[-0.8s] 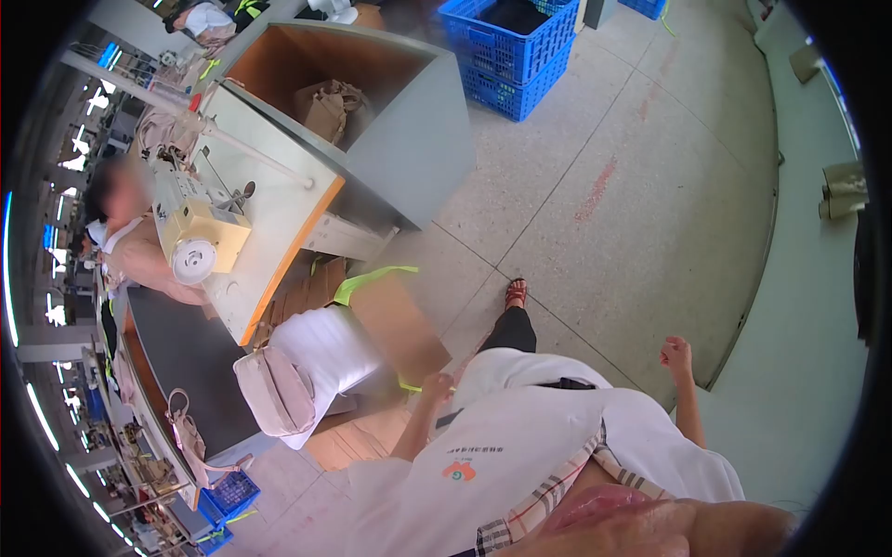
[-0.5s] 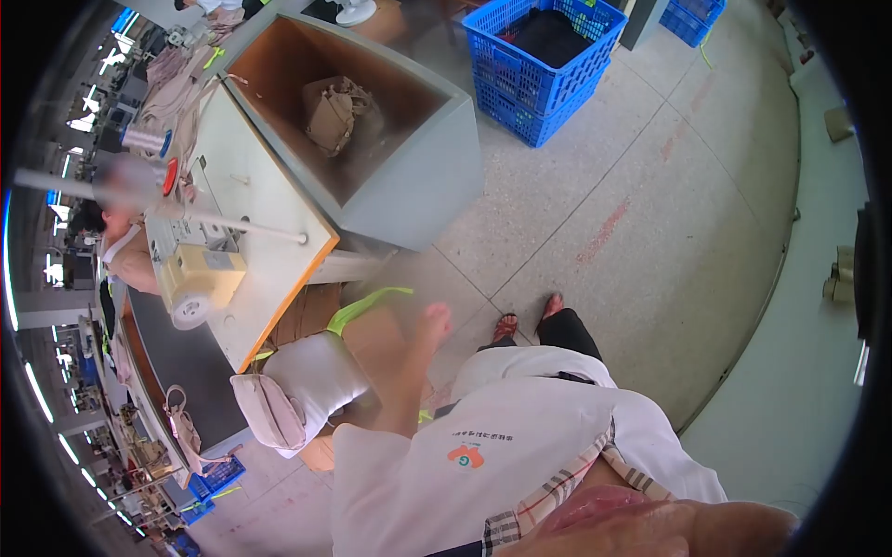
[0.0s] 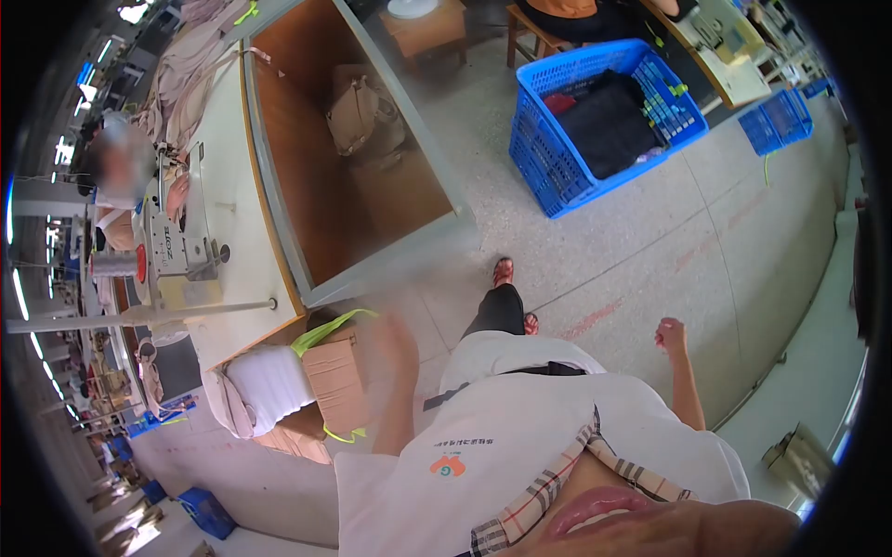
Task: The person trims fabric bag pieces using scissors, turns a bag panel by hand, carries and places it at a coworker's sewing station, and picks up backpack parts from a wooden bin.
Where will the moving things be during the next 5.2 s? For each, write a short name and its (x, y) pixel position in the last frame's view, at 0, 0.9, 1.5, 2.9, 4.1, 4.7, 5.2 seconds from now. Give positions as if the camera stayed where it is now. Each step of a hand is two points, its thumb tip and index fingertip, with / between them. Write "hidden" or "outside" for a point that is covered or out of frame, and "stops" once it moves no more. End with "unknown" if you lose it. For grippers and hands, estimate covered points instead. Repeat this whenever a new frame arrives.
beige backpack panel: (360, 116) (360, 116) (360, 116) (347, 135) (355, 157) (342, 162) (352, 165)
beige backpack panel with straps: hidden hidden hidden hidden (323, 134) (364, 123) (357, 140)
left hand: (399, 320)/(391, 312) (409, 196)/(407, 204) (380, 145)/(377, 157) (357, 116)/(374, 136) (346, 148)/(361, 164) (359, 187)/(362, 190) (342, 157)/(347, 166)
right hand: (660, 327)/(658, 323) (505, 28)/(502, 29) (368, 5)/(365, 9) (365, 147)/(366, 150) (357, 141)/(359, 144) (365, 108)/(358, 107) (324, 153)/(328, 154)

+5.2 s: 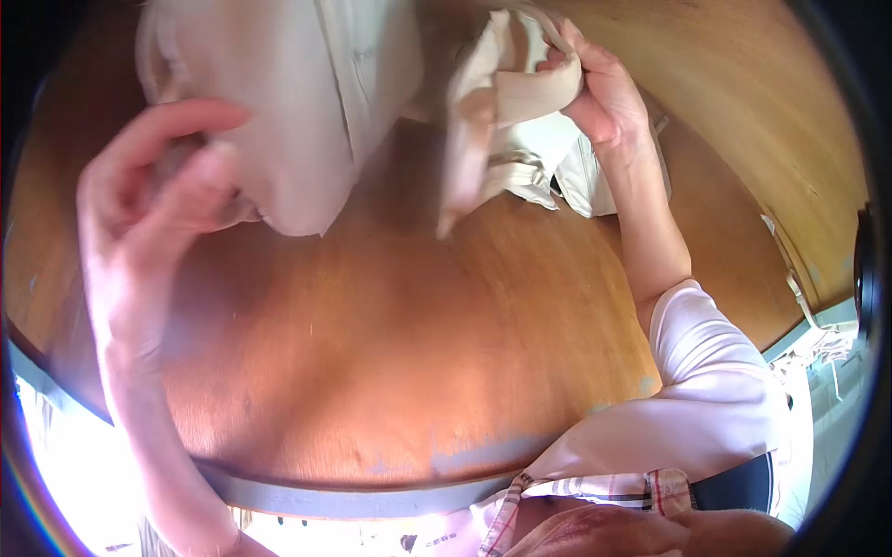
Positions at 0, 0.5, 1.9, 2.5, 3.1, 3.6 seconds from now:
beige backpack panel: (279, 97) (228, 237) hidden hidden hidden hidden
beige backpack panel with straps: (499, 104) (304, 253) (331, 149) (267, 183) hidden hidden
beige backpack panel with straps: (541, 153) (541, 153) (541, 153) (556, 120) (430, 211) (333, 148)
left hand: (238, 153)/(232, 111) (215, 204)/(197, 144) (141, 179)/(139, 156) (109, 183)/(110, 148) (402, 286)/(332, 181) (273, 199)/(260, 155)
right hand: (568, 25)/(546, 26) outside (520, 72)/(531, 44) (610, 128)/(596, 111) (490, 290)/(415, 174) (573, 192)/(577, 179)

